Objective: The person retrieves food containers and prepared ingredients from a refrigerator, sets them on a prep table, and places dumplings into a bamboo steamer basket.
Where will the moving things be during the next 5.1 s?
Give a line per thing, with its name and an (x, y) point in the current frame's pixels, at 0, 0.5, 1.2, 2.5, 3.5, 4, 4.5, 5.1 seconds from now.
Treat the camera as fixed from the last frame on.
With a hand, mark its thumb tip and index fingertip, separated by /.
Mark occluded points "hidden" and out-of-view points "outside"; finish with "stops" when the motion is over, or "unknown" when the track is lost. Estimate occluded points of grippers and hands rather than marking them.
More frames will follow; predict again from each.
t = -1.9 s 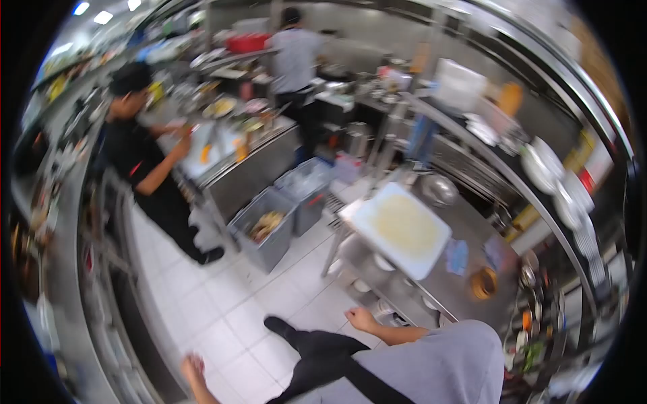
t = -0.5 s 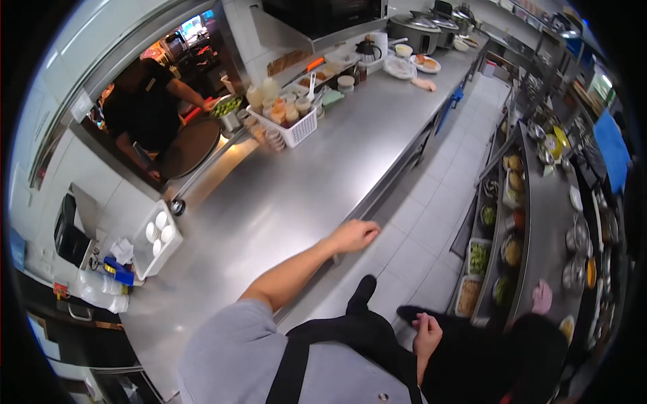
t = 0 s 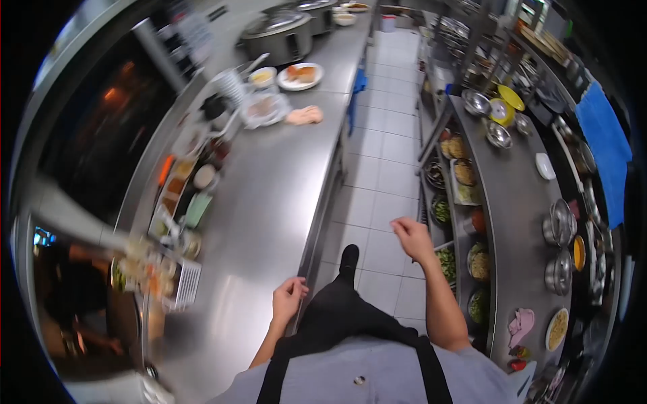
grey refrigerator door: hidden hidden (479, 10) (479, 10) (479, 10) (479, 10) outside outside
left hand: (299, 282)/(304, 281) (393, 64)/(397, 66) outside outside outside outside (442, 0)/(439, 1) (446, 8)/(449, 10)
right hand: (396, 224)/(395, 222) (440, 179)/(440, 184) outside outside outside outside (502, 2)/(502, 7) (483, 14)/(479, 14)

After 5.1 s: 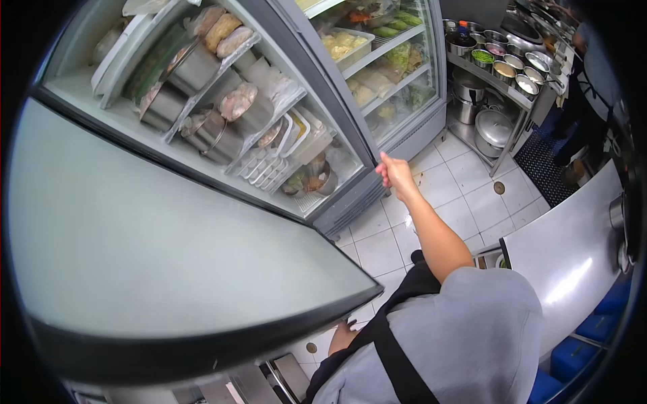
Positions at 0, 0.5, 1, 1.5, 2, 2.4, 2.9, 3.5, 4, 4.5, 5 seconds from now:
steel bowl of shrimp: (271, 134) (271, 134) (271, 134) (269, 137) (274, 141) (329, 153) (524, 219) (553, 259) (553, 259) hidden hidden
stacked white plastic food tubs: (291, 134) (291, 134) (291, 134) (289, 136) (304, 143) (353, 148) (521, 251) (533, 284) (533, 284) hidden hidden
cream-colored dough roll: hidden hidden hidden hidden hidden hidden hidden hidden hidden (292, 136) (287, 149)
left hand: (364, 326)/(344, 312) (309, 338)/(309, 343) (292, 164)/(297, 164) (257, 148)/(266, 153) (273, 151)/(276, 150) (322, 172)/(326, 167) (507, 222)/(511, 222) (505, 241)/(508, 231) (300, 123)/(296, 129) (288, 133)/(293, 130) (281, 135)/(284, 137)
right hand: (383, 150)/(379, 169) (330, 129)/(331, 133) (315, 124)/(317, 121) (300, 130)/(300, 133) (318, 142)/(314, 138) (370, 163)/(368, 159) (520, 277)/(523, 267) (528, 321)/(523, 313) (380, 165)/(379, 166) (306, 127)/(307, 120) (306, 125)/(311, 122)

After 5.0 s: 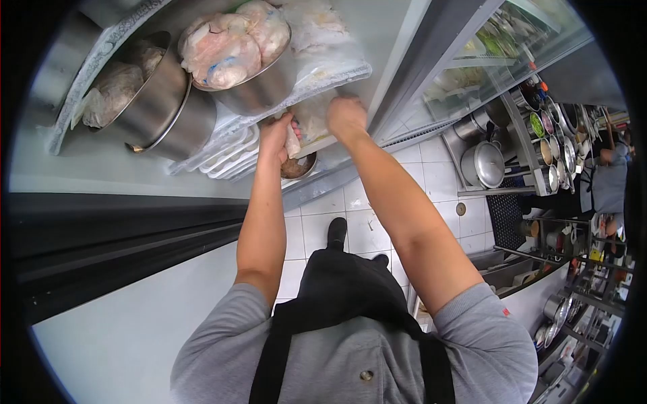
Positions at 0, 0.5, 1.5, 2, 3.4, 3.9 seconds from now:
cream-colored dough roll: (293, 139) (279, 158) (294, 147) (282, 153) (284, 151) (288, 148)
left hand: (290, 113)/(293, 116) (299, 175)/(295, 176) (300, 136)/(297, 125) (285, 142)/(282, 129) (291, 143)/(283, 128) (294, 138)/(292, 126)
right hand: (336, 110)/(343, 105) (335, 114)/(340, 112) (329, 126)/(321, 119) (328, 121)/(334, 98) (336, 118)/(341, 115) (334, 119)/(337, 110)

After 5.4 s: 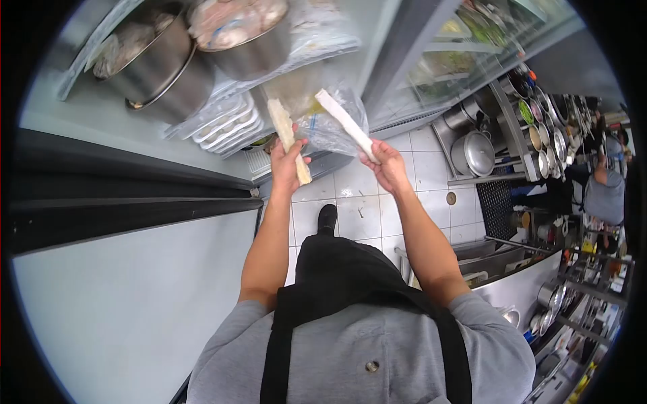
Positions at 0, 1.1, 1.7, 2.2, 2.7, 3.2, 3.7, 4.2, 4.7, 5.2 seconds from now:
cream-colored dough roll: (289, 141) (288, 355) outside outside outside (306, 371) (405, 328) (440, 314) (461, 277) (471, 298)
white dough roll: (346, 124) (315, 322) (289, 371) (296, 374) outside (338, 366) (446, 331) (443, 292) (469, 270) (472, 299)
clear plastic wrap: (329, 123) (308, 348) outside hidden hidden hidden hidden hidden hidden hidden
left hand: (300, 142)/(293, 127) (303, 357)/(298, 353) outside outside outside (300, 374)/(302, 366) (398, 327)/(418, 315) (452, 310)/(462, 294) (475, 280)/(477, 273) (488, 288)/(484, 300)
right hand: (373, 143)/(366, 137) (338, 338)/(332, 331) (305, 382)/(304, 378) (309, 386)/(309, 381) outside (353, 387)/(358, 382) (437, 361)/(434, 356) (451, 317)/(437, 311) (458, 297)/(453, 286) (469, 308)/(465, 299)

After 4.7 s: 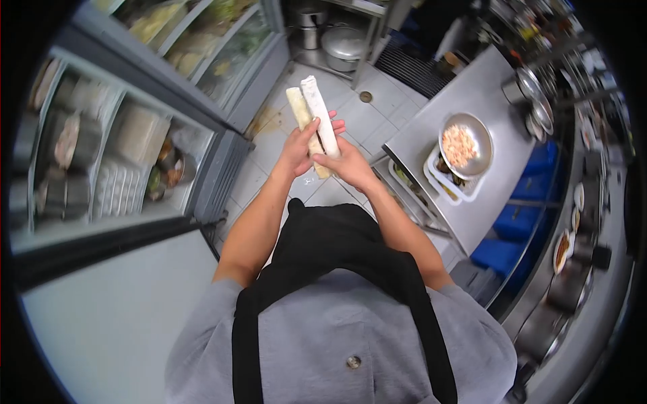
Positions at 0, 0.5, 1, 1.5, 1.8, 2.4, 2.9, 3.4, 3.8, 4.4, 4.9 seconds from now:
cream-colored dough roll: (306, 131) (361, 138) (526, 180) hidden hidden hidden hidden hidden hidden hidden (473, 198)
white dough roll: (320, 118) (370, 141) (531, 188) (495, 198) (479, 202) stops
pair of white dough rolls: hidden hidden hidden hidden hidden hidden hidden hidden hidden (146, 141) (244, 73)
left hand: (318, 118)/(333, 113) (356, 114)/(386, 131) (350, 110)/(361, 111) (208, 157)/(209, 158) (136, 157)/(133, 158) (135, 170)/(133, 166) (134, 171)/(134, 166) (125, 141)/(129, 143) (132, 144)/(133, 155) (140, 151)/(153, 150) (227, 71)/(247, 78)
right hand: (318, 150)/(319, 146) (361, 151)/(354, 147) (504, 193)/(507, 186) (478, 200)/(477, 200) (477, 234)/(479, 237) (130, 147)/(122, 139) (140, 154)/(127, 150) (127, 147)/(121, 143) (138, 146)/(132, 146) (148, 143)/(155, 140) (251, 88)/(260, 100)

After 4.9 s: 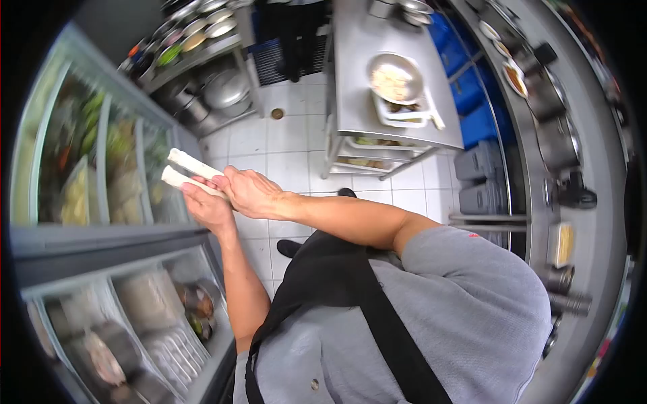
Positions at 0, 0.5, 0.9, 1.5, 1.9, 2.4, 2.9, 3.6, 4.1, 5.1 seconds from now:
stacked white plastic food tubs: (400, 108) (400, 108) (400, 108) (400, 108) (400, 108) (400, 108) (400, 108) (400, 108) (400, 108) (384, 118)
pair of white dough rolls: (197, 175) (447, 96) (452, 91) (435, 101) stops
left hand: (183, 185)/(202, 177) (455, 74)/(451, 74) (454, 70)/(452, 76) (450, 42)/(437, 42) (288, 123)/(284, 124) (314, 308)/(312, 304) (223, 330)/(215, 332) (223, 280)/(222, 275) (248, 220)/(245, 214) (362, 122)/(356, 119)
right hand: (218, 180)/(231, 184) (451, 97)/(440, 89) (469, 112)/(459, 109) (439, 111)/(442, 104) (436, 99)/(439, 90) (433, 96)/(441, 110) (293, 175)/(311, 184) (275, 208)/(286, 203) (416, 123)/(413, 129) (398, 131)/(393, 127)

